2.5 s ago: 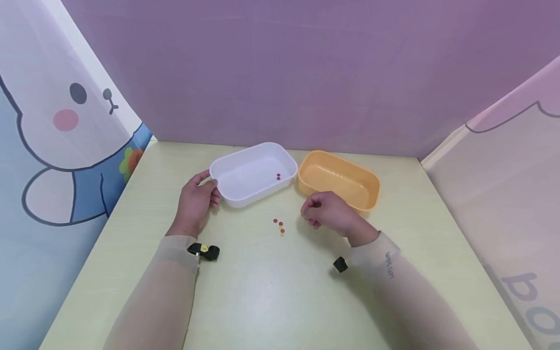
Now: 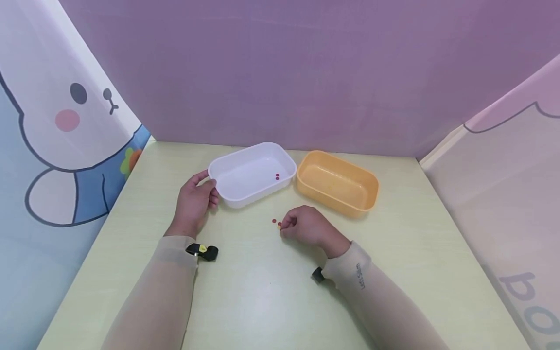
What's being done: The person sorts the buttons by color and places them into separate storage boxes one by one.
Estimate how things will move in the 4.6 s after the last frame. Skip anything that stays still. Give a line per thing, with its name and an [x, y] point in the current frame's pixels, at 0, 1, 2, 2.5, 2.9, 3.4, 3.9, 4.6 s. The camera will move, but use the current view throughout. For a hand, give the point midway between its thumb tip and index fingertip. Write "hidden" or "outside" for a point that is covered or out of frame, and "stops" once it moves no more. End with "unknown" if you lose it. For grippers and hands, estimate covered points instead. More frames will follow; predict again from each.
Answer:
right hand: [280, 233] [282, 233] [282, 233] [282, 233] [282, 234] [282, 233] [283, 233] [289, 226]

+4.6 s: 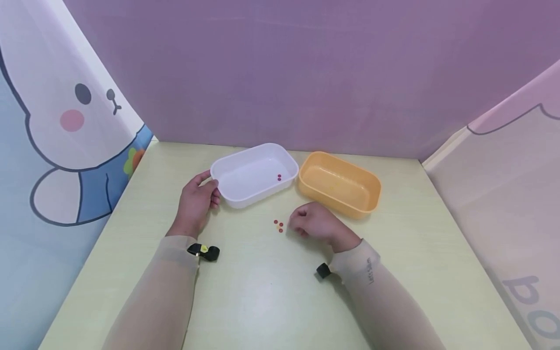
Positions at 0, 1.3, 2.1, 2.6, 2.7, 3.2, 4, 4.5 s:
small yellow button: [290, 228] [302, 211] hidden hidden hidden hidden hidden hidden
right hand: [291, 227] [302, 209] [329, 177] [339, 171] [339, 171] stops

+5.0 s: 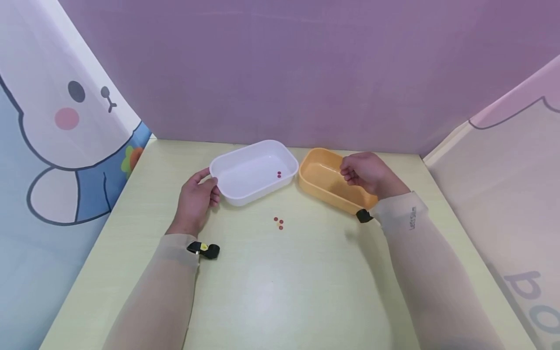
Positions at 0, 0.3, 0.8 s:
right hand: [339, 169] [331, 171] [316, 185]

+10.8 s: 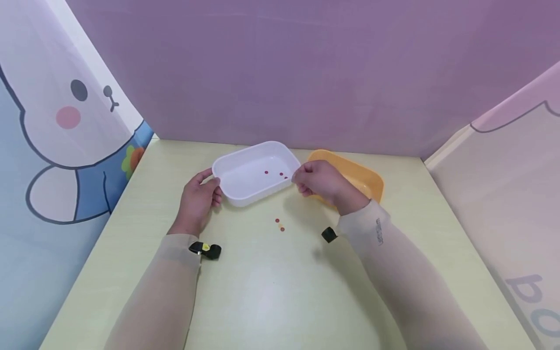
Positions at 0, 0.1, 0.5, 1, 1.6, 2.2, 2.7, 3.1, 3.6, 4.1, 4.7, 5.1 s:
right hand: [292, 181] [293, 186] [289, 204] [284, 221] [282, 227] stops

